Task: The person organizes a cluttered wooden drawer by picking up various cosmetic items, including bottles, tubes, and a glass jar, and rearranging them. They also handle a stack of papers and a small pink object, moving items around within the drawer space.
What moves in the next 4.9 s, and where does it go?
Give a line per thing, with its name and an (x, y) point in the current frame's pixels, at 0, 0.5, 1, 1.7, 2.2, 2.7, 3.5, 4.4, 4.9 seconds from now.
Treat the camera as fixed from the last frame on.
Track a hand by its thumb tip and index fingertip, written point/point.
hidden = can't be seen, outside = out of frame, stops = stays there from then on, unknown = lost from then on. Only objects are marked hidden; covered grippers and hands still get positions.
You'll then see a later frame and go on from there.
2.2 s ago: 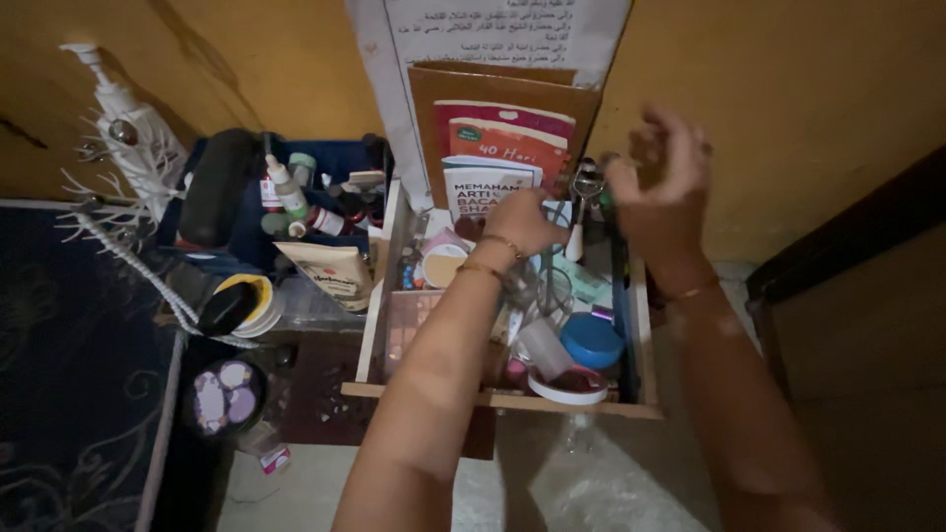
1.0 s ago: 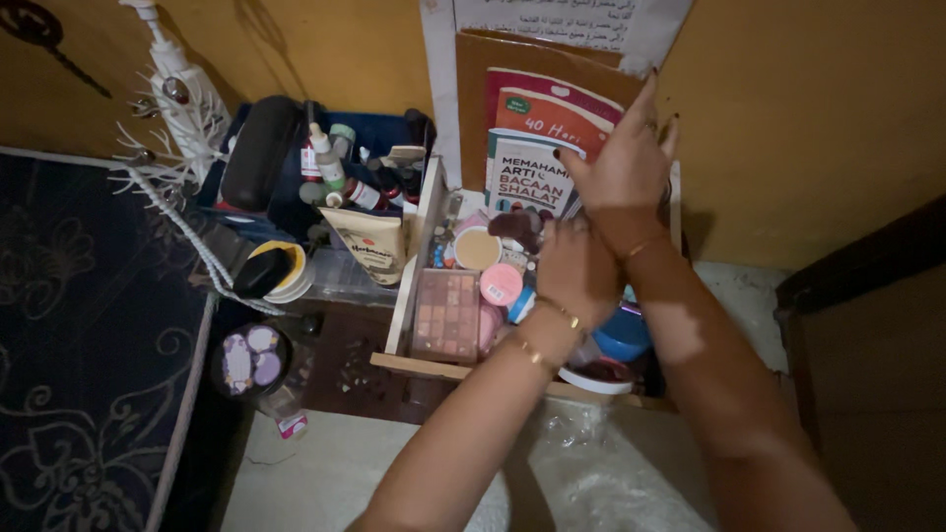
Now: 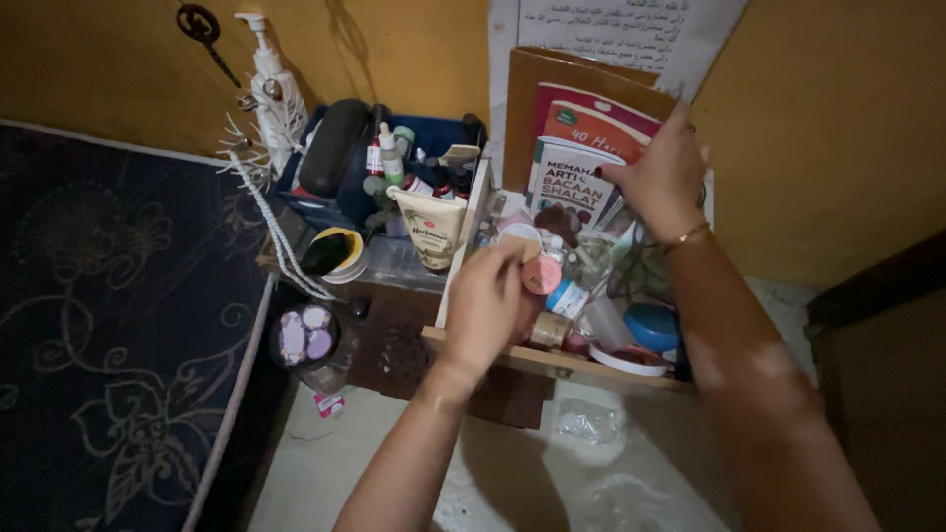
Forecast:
stack of books and papers: (588, 140) (585, 132) (588, 128) (589, 148) (591, 147) (577, 171) stops
small pink jar: (541, 275) (541, 275) (541, 275) (541, 275) (541, 275) (541, 275) (490, 276) (443, 342) (440, 342)
left hand: (513, 267)/(517, 251) (555, 218)/(519, 188) (548, 236)/(514, 205) (564, 183)/(510, 146) (552, 182)/(490, 144) (460, 340)/(445, 306) (409, 332)/(423, 313) (410, 330)/(443, 322) (405, 329)/(437, 321)
right hand: (601, 169)/(665, 106) (608, 162)/(657, 93) (615, 168)/(634, 120) (628, 174)/(627, 127) (660, 161)/(696, 124) (573, 309)/(564, 290) (488, 310)/(484, 270) (559, 313)/(554, 296) (559, 302)/(556, 297)

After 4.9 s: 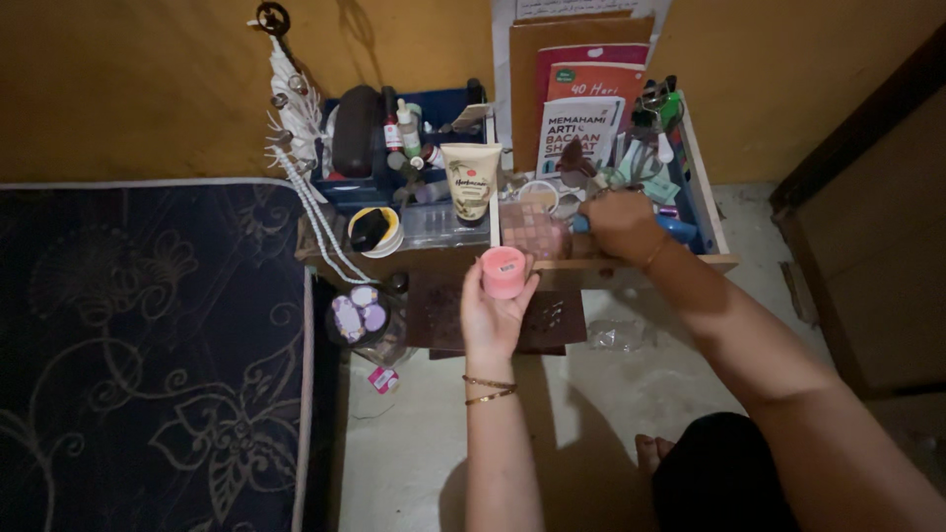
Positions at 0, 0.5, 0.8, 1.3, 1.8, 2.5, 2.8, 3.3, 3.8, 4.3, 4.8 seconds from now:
small pink jar: (504, 272) (491, 274) (511, 270) (505, 277) (500, 284) (488, 289) (482, 291) (455, 294) (450, 300) stops
small white jar with blue lid: (582, 225) (587, 214) (557, 216) (509, 263) (492, 263) (477, 289) (473, 283) (446, 286) (441, 292) (443, 294) (447, 298)
small jar with gold lid: hidden hidden hidden hidden hidden (469, 263) (455, 263) (426, 270) (420, 276) stops
eyeshadow palette: (526, 231) (526, 231) (526, 231) (526, 231) (526, 231) (526, 231) (532, 230) (531, 224) (555, 202) (538, 241) (578, 193)
left hand: (475, 264)/(499, 252) (462, 267)/(485, 254) (483, 264)/(501, 254) (483, 266)/(496, 250) (465, 266)/(484, 256) (440, 277)/(461, 252) (426, 278)/(448, 255) (405, 288)/(424, 265) (398, 293)/(417, 271) stops
right hand: (594, 219)/(589, 217) (589, 224)/(596, 196) (575, 224)/(569, 207) (548, 242)/(534, 232) (579, 252)/(582, 244) (498, 266)/(478, 230) (553, 217)/(554, 193) (545, 232)/(547, 222) (575, 196)/(565, 176) (548, 249)/(544, 217) (585, 204)/(586, 176)

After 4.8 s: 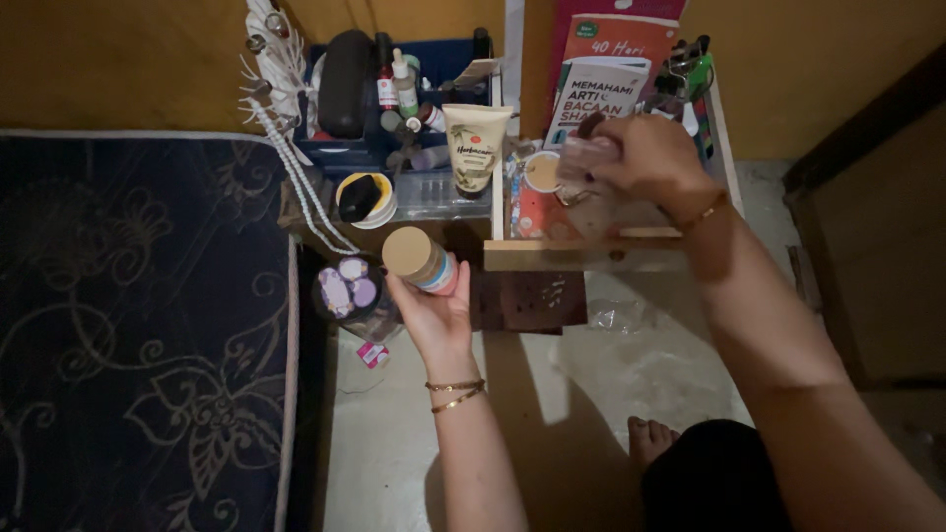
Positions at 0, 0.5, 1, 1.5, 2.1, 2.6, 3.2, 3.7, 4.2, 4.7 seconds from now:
small pink jar: (445, 281) (443, 281) (439, 283) (440, 280) (440, 280) (442, 281) (453, 279) (469, 281) stops
small white jar with blue lid: (435, 272) (433, 273) (429, 274) (429, 272) (429, 273) (430, 272) (445, 270) (462, 272) stops
small jar with gold lid: (411, 254) (411, 256) (406, 257) (407, 254) (405, 256) (406, 256) (426, 253) (447, 252) stops
eyeshadow palette: (585, 166) (589, 173) (555, 194) (568, 198) (586, 203) stops
bunch of beaded bracelets: (514, 177) (514, 177) (514, 177) (515, 171) (515, 164) (619, 142) (714, 97) (743, 104) (673, 130) (682, 169)
left hand: (388, 271)/(409, 248) (388, 274)/(409, 251) (383, 277)/(405, 253) (384, 273)/(405, 250) (383, 273)/(404, 250) (386, 272)/(406, 248) (403, 270)/(424, 248) (419, 267)/(439, 248) stops
right hand: (591, 177)/(593, 146) (585, 160)/(599, 169) (548, 188)/(559, 161) (530, 208)/(530, 194) (512, 203)/(531, 167) (649, 103)/(642, 91) (732, 65)/(739, 60) (741, 62)/(746, 50) (709, 85)/(702, 74) (664, 128)/(669, 121)

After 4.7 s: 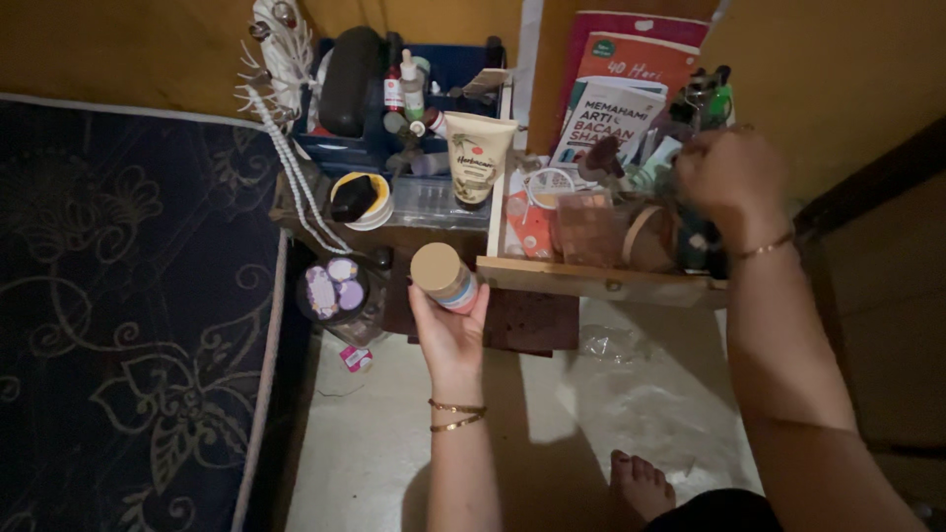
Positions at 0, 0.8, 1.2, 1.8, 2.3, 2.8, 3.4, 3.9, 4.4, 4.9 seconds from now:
small jar with gold lid: (438, 270) (434, 272) (430, 273) (425, 276) (430, 276) (426, 278) (425, 277) (431, 278) (427, 279) (420, 279)
eyeshadow palette: (588, 229) (583, 225) (557, 229) (532, 225) (535, 199) (552, 173) (532, 214) (531, 221) (535, 224) (525, 220)
right hand: (677, 155)/(682, 148) (596, 227)/(602, 213) (581, 234)/(602, 210) (545, 249)/(564, 208) (547, 214)/(547, 222) (569, 187)/(558, 187) (546, 218)/(543, 219) (545, 223)/(543, 217) (550, 228)/(557, 226) (567, 210)/(555, 176)

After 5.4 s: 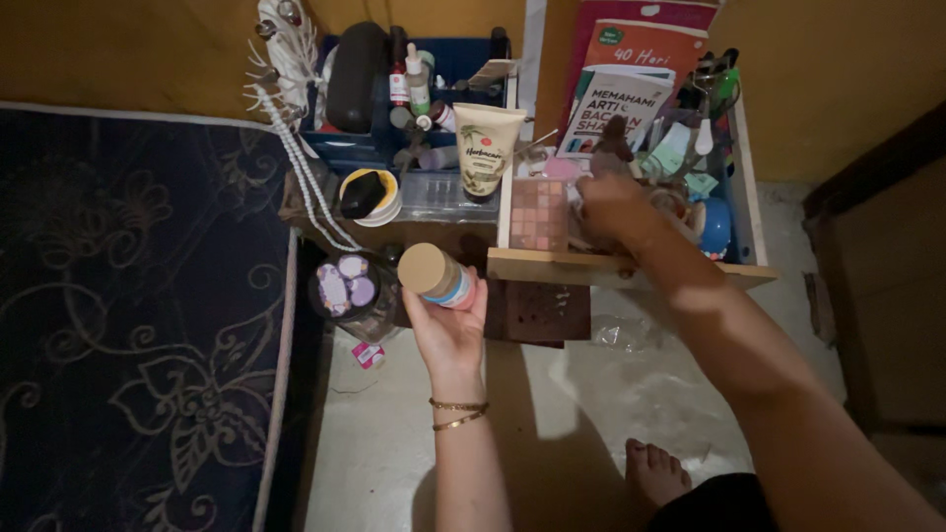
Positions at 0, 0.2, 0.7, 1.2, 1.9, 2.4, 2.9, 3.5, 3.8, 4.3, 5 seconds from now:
small jar with gold lid: (426, 270) (429, 271) (435, 273) (433, 270) (435, 270) (431, 272) (431, 271) (432, 271) stops
small pink blush case: (562, 168) (562, 168) (562, 168) (562, 168) (562, 168) hidden hidden hidden hidden (534, 198) (538, 197)
right hand: (589, 208)/(587, 195) (601, 188)/(604, 182) (564, 224)/(560, 193) (587, 211)/(595, 207) (568, 164)/(555, 154) (564, 176)/(531, 164) (565, 185)/(552, 173) (568, 175)/(567, 170) (572, 169)/(567, 159) (528, 213)/(512, 179) (653, 187)/(648, 179)

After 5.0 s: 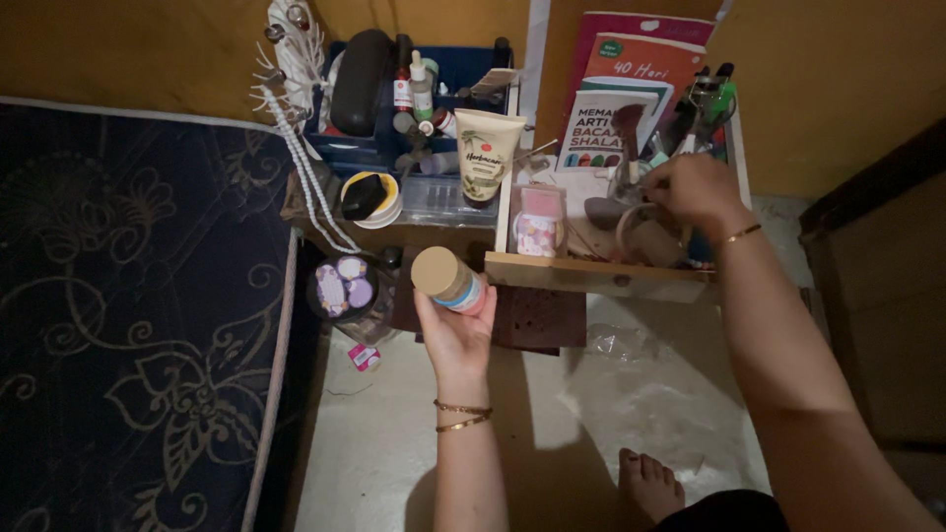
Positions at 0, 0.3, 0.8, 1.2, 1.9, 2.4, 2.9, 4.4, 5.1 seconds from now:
small jar with gold lid: (439, 273) (443, 274) (441, 273) (445, 274) stops
glass jar with makeup brush: (630, 180) (618, 176) (581, 166) (580, 175) stops
frosted plastic container: hidden hidden hidden hidden (666, 240) (719, 182) (715, 192) (721, 184) (712, 198)
left hand: (417, 282)/(446, 264) (420, 282)/(449, 265) (420, 283)/(449, 266) (424, 283)/(452, 265) (437, 283)/(463, 266) stops
right hand: (651, 195)/(647, 188) (640, 188)/(635, 177) (596, 185)/(602, 168) (594, 214)/(597, 193) (652, 254)/(670, 241) (720, 196)/(749, 175) (708, 204)/(706, 197) (702, 239)/(714, 223) (708, 237)/(717, 228)

